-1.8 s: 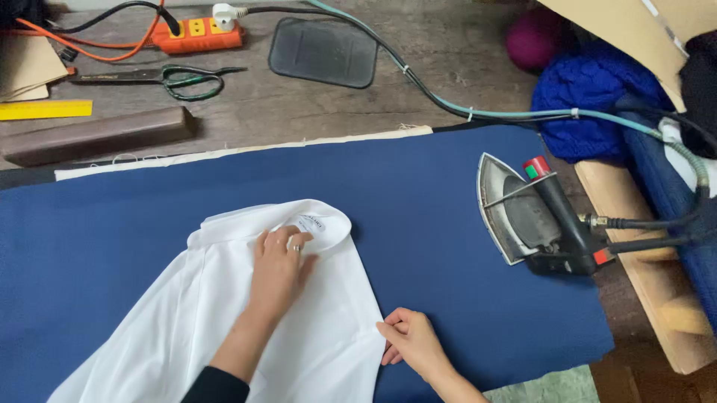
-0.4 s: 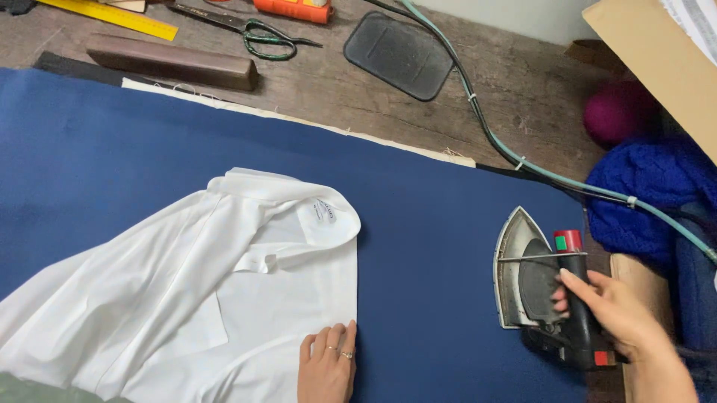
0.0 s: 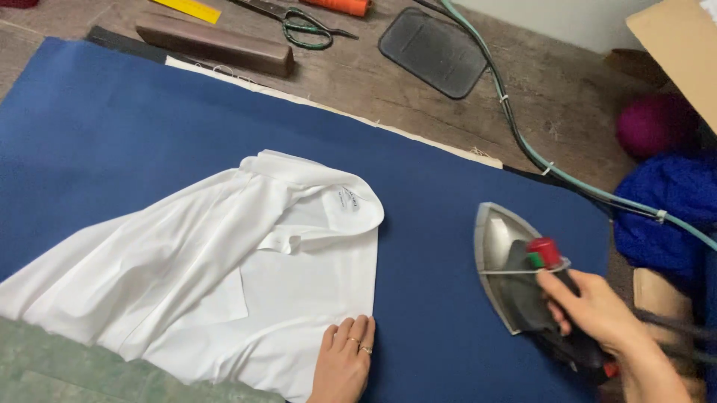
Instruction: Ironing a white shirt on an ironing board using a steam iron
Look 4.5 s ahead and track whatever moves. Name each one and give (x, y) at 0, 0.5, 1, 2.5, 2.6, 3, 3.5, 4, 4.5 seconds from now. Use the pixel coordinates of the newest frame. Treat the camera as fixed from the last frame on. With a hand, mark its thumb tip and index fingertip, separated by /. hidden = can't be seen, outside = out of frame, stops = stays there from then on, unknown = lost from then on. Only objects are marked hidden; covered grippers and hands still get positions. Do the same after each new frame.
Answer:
white shirt: (224, 280) (197, 283) (201, 279) (156, 243) (78, 226) (42, 362) (130, 184) (179, 194) (182, 197)
steam iron: (532, 289) (371, 275) (371, 278) (540, 255) stops
left hand: (367, 343)/(371, 317) (376, 361)/(378, 338) (377, 374)/(385, 366) (35, 132)/(38, 148) outside unknown
right hand: (539, 275)/(550, 302) (344, 297)/(396, 288) (338, 301)/(394, 291) (253, 362)/(267, 353) (236, 365)/(242, 356) outside (441, 270)/(455, 256) (430, 337)/(426, 327) (489, 241)/(485, 227)

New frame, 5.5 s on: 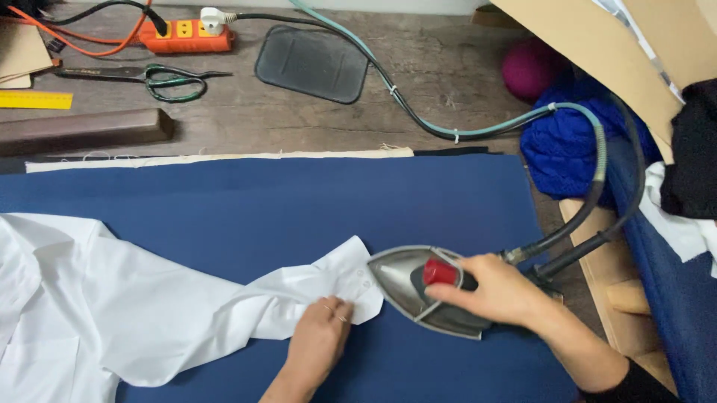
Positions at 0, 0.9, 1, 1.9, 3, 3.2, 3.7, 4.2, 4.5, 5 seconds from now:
white shirt: (106, 308) (115, 300) (115, 299) (77, 320) (84, 328) (68, 329) (103, 324) (119, 325) (113, 334) (166, 293)
steam iron: (450, 291) (428, 284) (416, 267) (411, 276) (474, 225) stops
left hand: (348, 313)/(348, 313) (338, 263)/(335, 270) (331, 252)/(326, 260) (297, 283)/(296, 278) (69, 283)/(58, 272) (21, 254)/(9, 247) (33, 217)/(33, 242) outside outside (45, 222)/(44, 226)
right hand: (429, 293)/(440, 292) (387, 299)/(427, 295) (374, 280)/(414, 273) (384, 305)/(417, 284) (428, 193)/(428, 196) (364, 235)/(381, 228) (480, 323)/(479, 317) (463, 309)/(457, 304) (511, 312)/(506, 307) (522, 324)/(519, 315)

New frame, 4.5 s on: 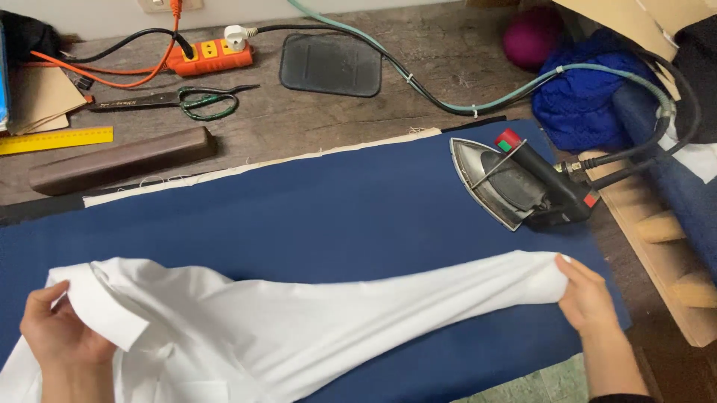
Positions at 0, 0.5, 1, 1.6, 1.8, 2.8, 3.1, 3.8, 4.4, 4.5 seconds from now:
white shirt: (213, 336) (248, 292) (226, 298) (230, 302) (242, 300) (233, 302) (228, 296) (247, 299) (233, 299) (233, 299)
left hand: (65, 286)/(72, 288) (125, 243)/(126, 247) (297, 345)/(268, 319) (277, 376)/(292, 329) (238, 299)/(251, 285) (216, 241)/(198, 236) (336, 302)/(345, 260) (245, 253)/(232, 223) (209, 254)/(191, 243) (207, 253)/(192, 241)
right hand: (558, 259)/(551, 256) (569, 269)/(563, 263) (543, 281)/(539, 284) (544, 286)/(549, 284) (525, 267)/(522, 259) (448, 269)/(455, 242) (394, 285)/(399, 251) (440, 274)/(449, 239) (435, 274)/(443, 240) (435, 275)/(442, 240)

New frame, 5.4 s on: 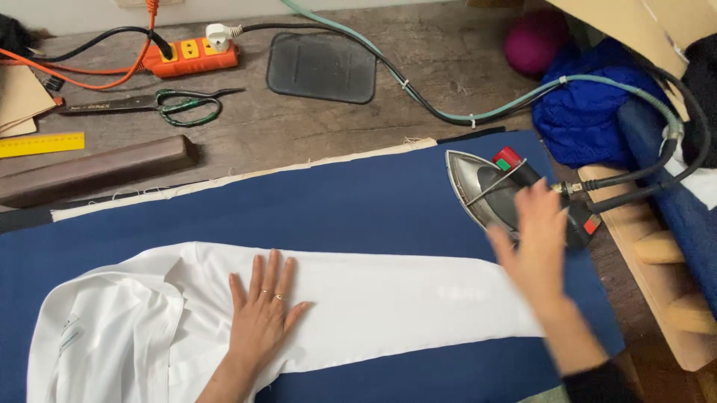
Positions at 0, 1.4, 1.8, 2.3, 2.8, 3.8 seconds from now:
white shirt: (207, 319) (228, 332) (230, 331) (237, 331) (237, 328) (247, 328)
steam iron: (515, 199) (437, 302) (351, 298) (286, 292) (390, 305) (533, 259)
left hand: (308, 303)/(289, 260) (182, 248)/(164, 260) (182, 245)/(166, 254) (180, 243)/(174, 248) (172, 247)/(172, 253) (174, 244)/(174, 253)
right hand: (492, 230)/(520, 192) (399, 306)/(418, 303) (300, 303)/(336, 301) (229, 314)/(275, 303) (359, 350)/(391, 319) (529, 252)/(531, 242)

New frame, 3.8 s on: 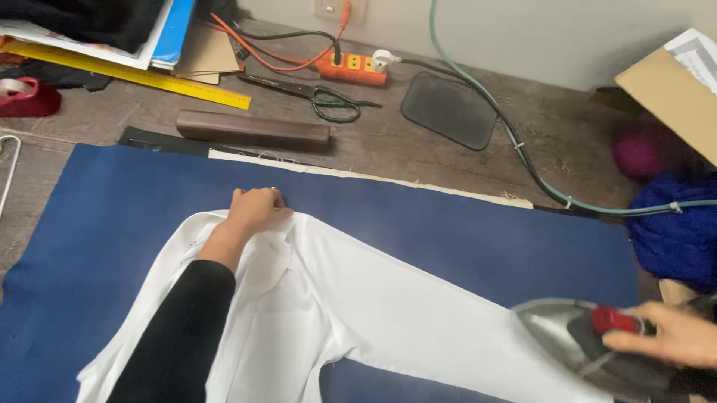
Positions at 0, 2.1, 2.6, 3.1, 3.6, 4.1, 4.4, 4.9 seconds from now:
white shirt: (291, 308) (265, 214) (277, 282) (291, 280) (305, 283) (286, 284) (285, 284) (302, 289)
steam iron: (605, 347) (546, 242) stops
right hand: (607, 339)/(607, 330) (698, 314)/(709, 322) (591, 364)/(589, 357) (554, 362)/(545, 343) (531, 339)/(531, 316) (570, 374)/(566, 371) (585, 373)/(580, 374) (492, 333)/(498, 301)

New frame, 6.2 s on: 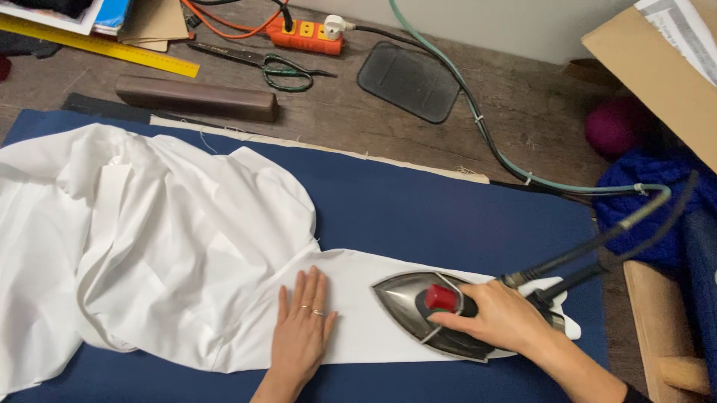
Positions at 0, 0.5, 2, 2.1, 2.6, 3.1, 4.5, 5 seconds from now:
white shirt: (202, 257) (197, 258) (182, 259) (180, 259) (183, 258) (169, 266) (204, 256) (114, 349)
steam iron: (459, 316) (451, 307) (433, 311) (458, 311) (450, 314) (358, 295) (446, 208) (446, 208)
left hand: (337, 313)/(326, 275) (321, 304)/(314, 272) (261, 330)/(258, 316) (264, 327)/(263, 318) (250, 319)/(253, 311) (177, 334)/(176, 320) (153, 318)/(155, 281) unknown
right hand: (432, 317)/(466, 321) (412, 302)/(426, 302) (403, 346)/(443, 325) (431, 342)/(472, 323) (420, 349)/(461, 323) (324, 323)/(352, 299) (573, 345)/(572, 340) (351, 322)/(363, 322)

